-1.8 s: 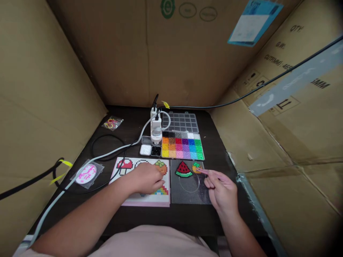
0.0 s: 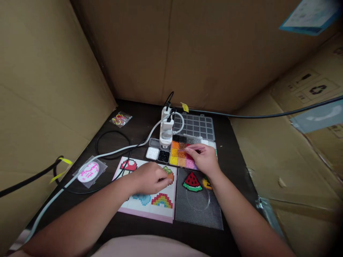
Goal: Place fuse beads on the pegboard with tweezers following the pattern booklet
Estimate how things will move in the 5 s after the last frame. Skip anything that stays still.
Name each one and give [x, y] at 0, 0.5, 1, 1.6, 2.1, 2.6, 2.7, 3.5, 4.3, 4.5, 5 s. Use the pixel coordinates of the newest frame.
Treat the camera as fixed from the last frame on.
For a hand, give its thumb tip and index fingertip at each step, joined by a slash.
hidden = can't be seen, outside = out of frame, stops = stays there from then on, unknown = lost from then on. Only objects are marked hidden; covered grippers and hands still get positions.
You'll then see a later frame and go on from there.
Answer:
pink tweezers: [193, 149] [193, 149] [211, 145] [246, 200] [236, 193] [237, 194] [237, 194] [238, 193] [236, 194] [240, 195] [199, 148]
right hand: [185, 148]/[186, 149] [184, 147]/[185, 148] [198, 144]/[198, 144] [240, 196]/[238, 195] [228, 188]/[224, 186] [227, 187]/[224, 185] [227, 187]/[224, 185] [229, 187]/[225, 186] [230, 189]/[227, 186] [235, 189]/[232, 186] [190, 148]/[191, 148]

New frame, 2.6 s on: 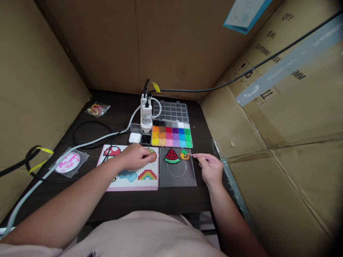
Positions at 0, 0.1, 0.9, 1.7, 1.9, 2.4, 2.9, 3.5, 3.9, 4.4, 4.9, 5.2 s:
pink tweezers: [204, 158] [204, 158] [205, 157] [204, 158] [205, 157] [173, 126] [169, 129] [169, 128] [169, 129] [176, 123] [207, 157] [205, 159]
right hand: [197, 154]/[196, 154] [197, 154]/[195, 154] [199, 154]/[197, 155] [199, 154]/[198, 154] [201, 153]/[200, 152] [167, 127]/[168, 128] [163, 129]/[164, 130] [162, 129]/[164, 131] [163, 130]/[164, 130] [172, 121]/[173, 123] [204, 154]/[204, 154] [200, 156]/[199, 156]

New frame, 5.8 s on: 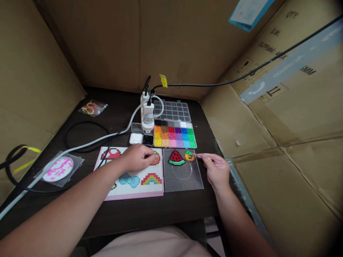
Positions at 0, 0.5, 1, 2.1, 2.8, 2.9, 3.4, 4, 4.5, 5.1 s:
pink tweezers: [208, 157] [208, 157] [208, 157] [212, 141] [171, 127] [171, 127] [170, 128] [170, 128] [172, 125] [211, 150]
right hand: [202, 154]/[201, 155] [202, 154]/[200, 155] [201, 154]/[200, 154] [207, 139]/[205, 139] [164, 127]/[165, 128] [164, 126]/[166, 129] [164, 127]/[165, 129] [163, 128]/[165, 130] [166, 124]/[167, 126] [205, 147]/[205, 148]

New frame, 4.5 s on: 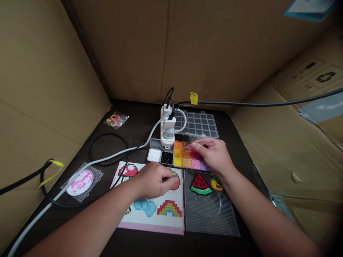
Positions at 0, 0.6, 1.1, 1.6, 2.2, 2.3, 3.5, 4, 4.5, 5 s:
pink tweezers: [197, 144] [256, 187] [248, 192] [247, 192] [248, 192] [248, 192] [247, 191] [247, 191] [247, 191] [251, 192]
right hand: [190, 143]/[191, 145] [245, 181]/[244, 181] [239, 186]/[238, 187] [239, 186]/[236, 186] [238, 185]/[235, 185] [238, 184]/[235, 185] [238, 185]/[236, 185] stops

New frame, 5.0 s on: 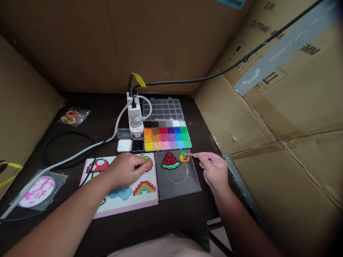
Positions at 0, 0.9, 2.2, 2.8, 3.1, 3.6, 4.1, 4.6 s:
left hand: [150, 164]/[137, 175] [159, 177]/[155, 175] [183, 163]/[184, 158] stops

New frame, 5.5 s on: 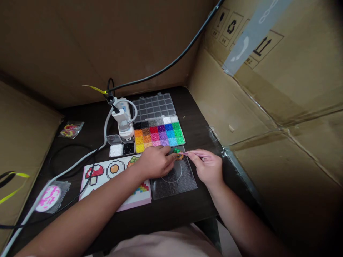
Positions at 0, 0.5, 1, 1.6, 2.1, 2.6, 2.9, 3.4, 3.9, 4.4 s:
pink tweezers: [196, 155] [196, 154] [196, 154] [196, 154] [195, 154] [195, 154] [196, 153] [195, 157] [170, 173] [170, 173]
left hand: [174, 161]/[174, 156] [174, 161]/[174, 157] [174, 160]/[173, 156] [161, 177]/[161, 178] [140, 177]/[139, 185] [134, 170]/[130, 183] [129, 168]/[130, 176] [133, 167]/[126, 182] stops
right hand: [189, 152]/[187, 153] [189, 152]/[187, 153] [189, 152]/[188, 152] [189, 152]/[187, 153] [188, 153]/[187, 153] [188, 153]/[186, 152] [190, 153]/[188, 151] [188, 157]/[185, 156] [164, 173]/[161, 176] [164, 172]/[161, 175]

